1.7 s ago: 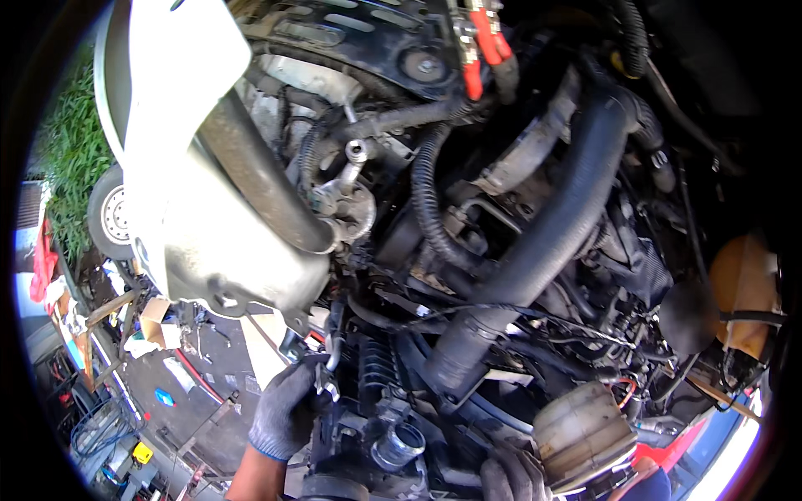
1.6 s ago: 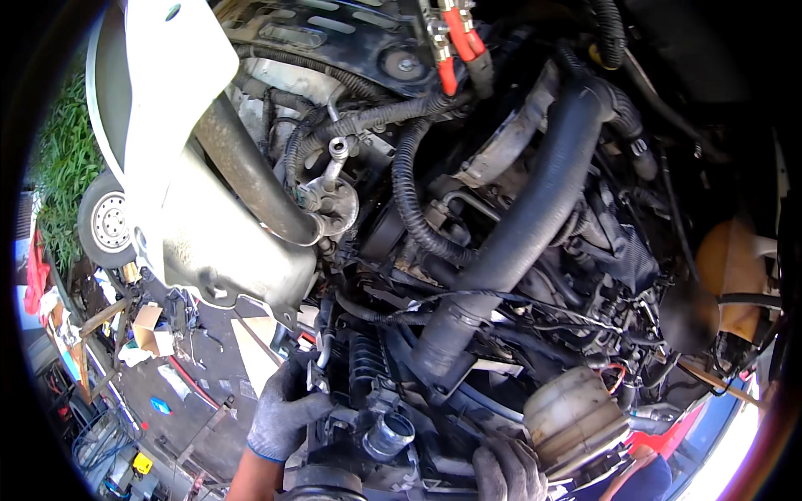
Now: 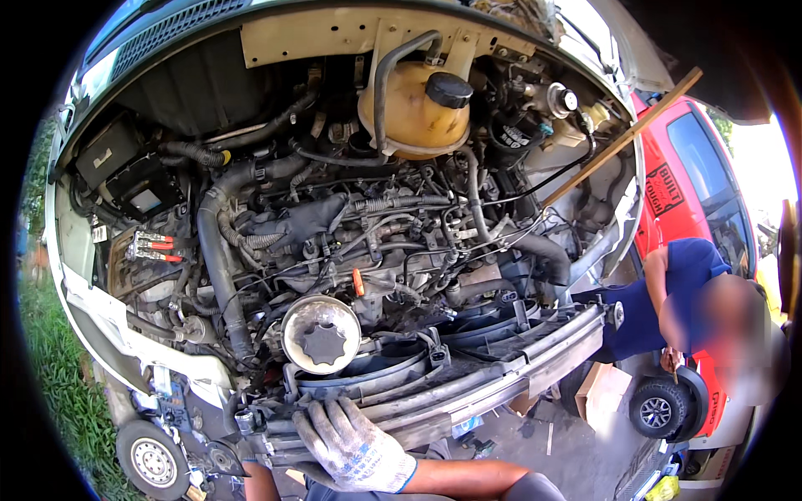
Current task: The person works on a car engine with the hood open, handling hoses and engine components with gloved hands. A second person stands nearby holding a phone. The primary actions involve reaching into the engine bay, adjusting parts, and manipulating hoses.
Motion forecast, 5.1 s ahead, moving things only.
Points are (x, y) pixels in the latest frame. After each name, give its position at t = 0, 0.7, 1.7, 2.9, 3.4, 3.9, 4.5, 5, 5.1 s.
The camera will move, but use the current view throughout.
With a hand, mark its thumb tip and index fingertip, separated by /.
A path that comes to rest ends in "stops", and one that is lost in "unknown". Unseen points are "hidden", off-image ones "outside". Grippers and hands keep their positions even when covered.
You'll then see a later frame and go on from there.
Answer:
black rubber A/C hose with aluminum end pipe: (151, 335) (151, 335) (151, 335) (151, 335) hidden hidden (133, 364) (197, 346) (200, 344)
radiator and cooling fan assembly: (429, 391) (364, 398) (307, 425) (324, 443) (362, 415) (318, 425) (332, 429) (304, 453) (303, 454)
left hand: (230, 400)/(245, 398) (241, 409)/(255, 403) (260, 401)/(264, 396) (303, 413)/(279, 396) (296, 401)/(278, 388) (300, 407)/(276, 396) (287, 410)/(277, 399) (283, 424)/(270, 401) (281, 426)/(272, 403)
right hand: (306, 466)/(302, 413) (308, 463)/(308, 416) (321, 461)/(312, 411) (319, 455)/(306, 416) (128, 257)/(138, 278) (115, 257)/(116, 269) (147, 379)/(133, 380) (232, 388)/(222, 391) (239, 386)/(229, 388)

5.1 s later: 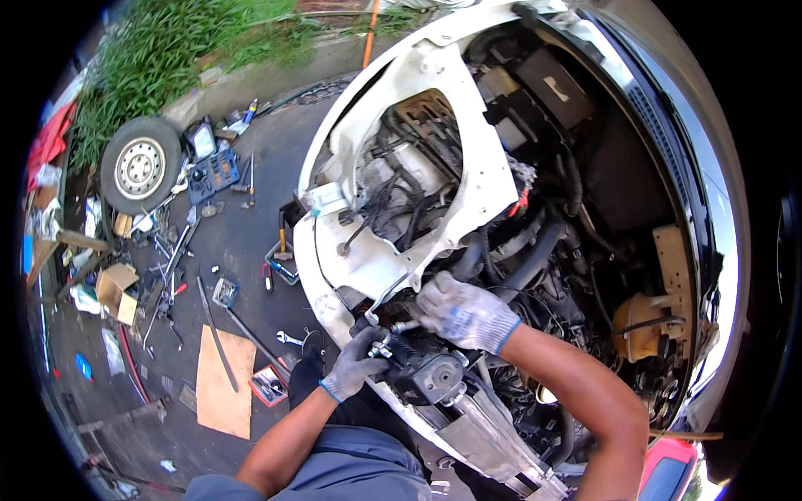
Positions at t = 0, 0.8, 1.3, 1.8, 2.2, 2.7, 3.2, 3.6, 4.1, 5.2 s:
black rubber A/C hose with aluminum end pipe: (461, 269) (481, 273) (483, 260) (461, 284) (424, 273) (427, 261) (454, 259) (478, 278) stops
radiator and cooling fan assembly: (485, 428) (484, 423) (484, 423) (500, 407) (496, 409) (490, 410) (487, 415) (488, 413) (472, 431) (469, 400)
left hand: (383, 365)/(388, 340) (430, 345)/(404, 330) (418, 342)/(404, 329) (404, 347)/(402, 331) (374, 352)/(377, 344) (377, 350)/(376, 341) (384, 360)/(382, 348) (384, 328)/(384, 338) (384, 347)/(382, 344) (416, 359)/(402, 343)
right hand: (434, 321)/(419, 310) (450, 330)/(451, 320) (462, 312)/(437, 290) (459, 426)/(499, 379) (443, 429)/(480, 392) (455, 428)/(466, 403) (442, 433)/(461, 405) (445, 432)/(463, 403) (459, 430)/(486, 383) (406, 338)/(407, 332)

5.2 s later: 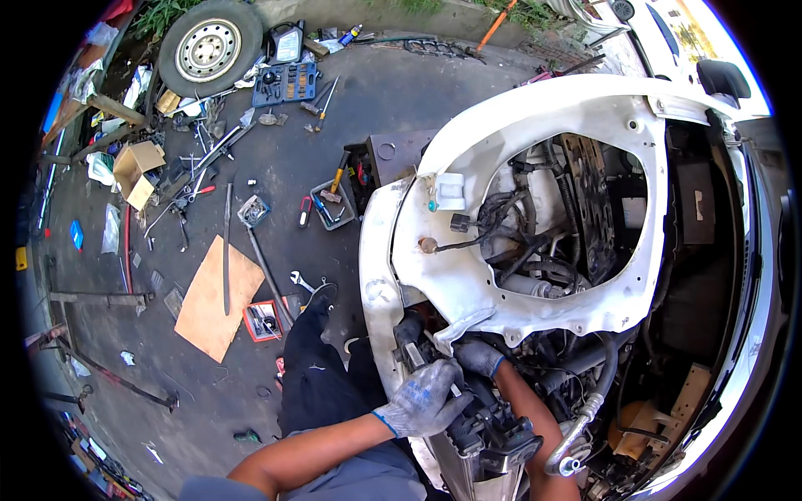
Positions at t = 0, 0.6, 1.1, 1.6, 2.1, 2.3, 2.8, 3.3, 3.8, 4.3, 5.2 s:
radiator and cooling fan assembly: (489, 445) (474, 450) (453, 455) (438, 455) (445, 456) (454, 461) (463, 459) (470, 460) (478, 457) stops
left hand: (466, 398)/(458, 376) (453, 398)/(446, 380) (433, 391)/(445, 366) (428, 341)/(424, 318) (439, 340)/(434, 326) (436, 345)/(439, 335) (435, 342)/(438, 324) (436, 340)/(442, 329) (436, 338)/(444, 324) (440, 342)/(443, 326) (450, 341)/(448, 323)
right hand: (442, 350)/(441, 341) (433, 338)/(427, 335) (429, 340)/(430, 339) (418, 337)/(413, 328) (416, 335)/(409, 323) (425, 340)/(420, 328) (444, 350)/(438, 342) (439, 344)/(434, 327) (448, 349)/(448, 326) (445, 348)/(451, 323) (452, 341)/(453, 320)

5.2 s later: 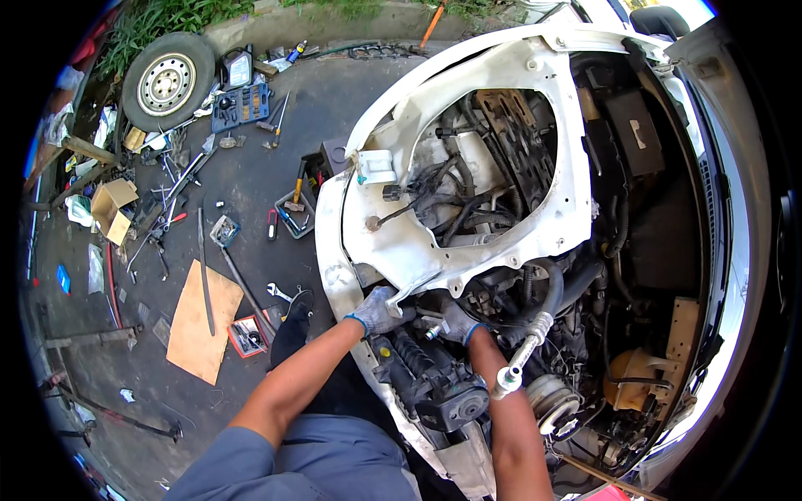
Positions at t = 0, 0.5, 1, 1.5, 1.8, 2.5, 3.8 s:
left hand: (408, 314)/(404, 298) (390, 303)/(393, 293) (392, 298)/(397, 288) (393, 299)/(399, 289) (395, 300)/(400, 290) (395, 299)/(399, 289) (393, 316)/(392, 307)
right hand: (413, 316)/(412, 297) (401, 318)/(395, 302) (389, 323)/(386, 310) (397, 316)/(390, 308) (397, 320)/(392, 309) (408, 316)/(402, 305) (401, 325)/(399, 314)

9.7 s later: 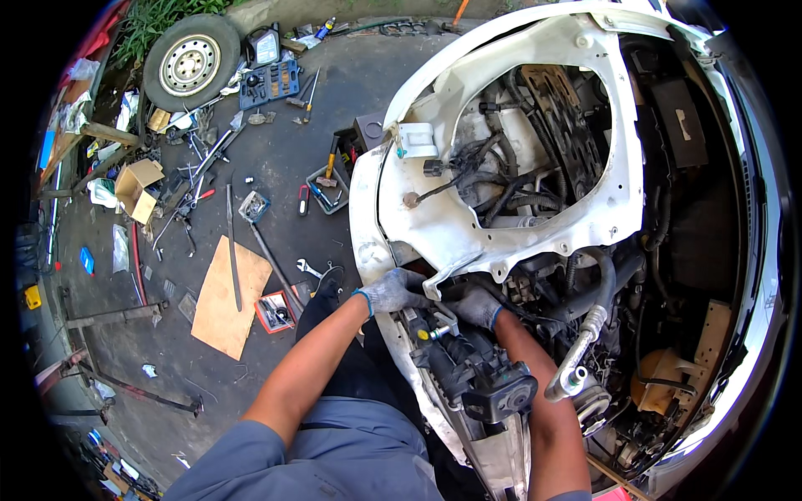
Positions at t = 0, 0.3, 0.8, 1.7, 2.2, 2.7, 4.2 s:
radiator and cooling fan assembly: (501, 420) (502, 420) (499, 420) (481, 421) (467, 415) (460, 413) (469, 424)

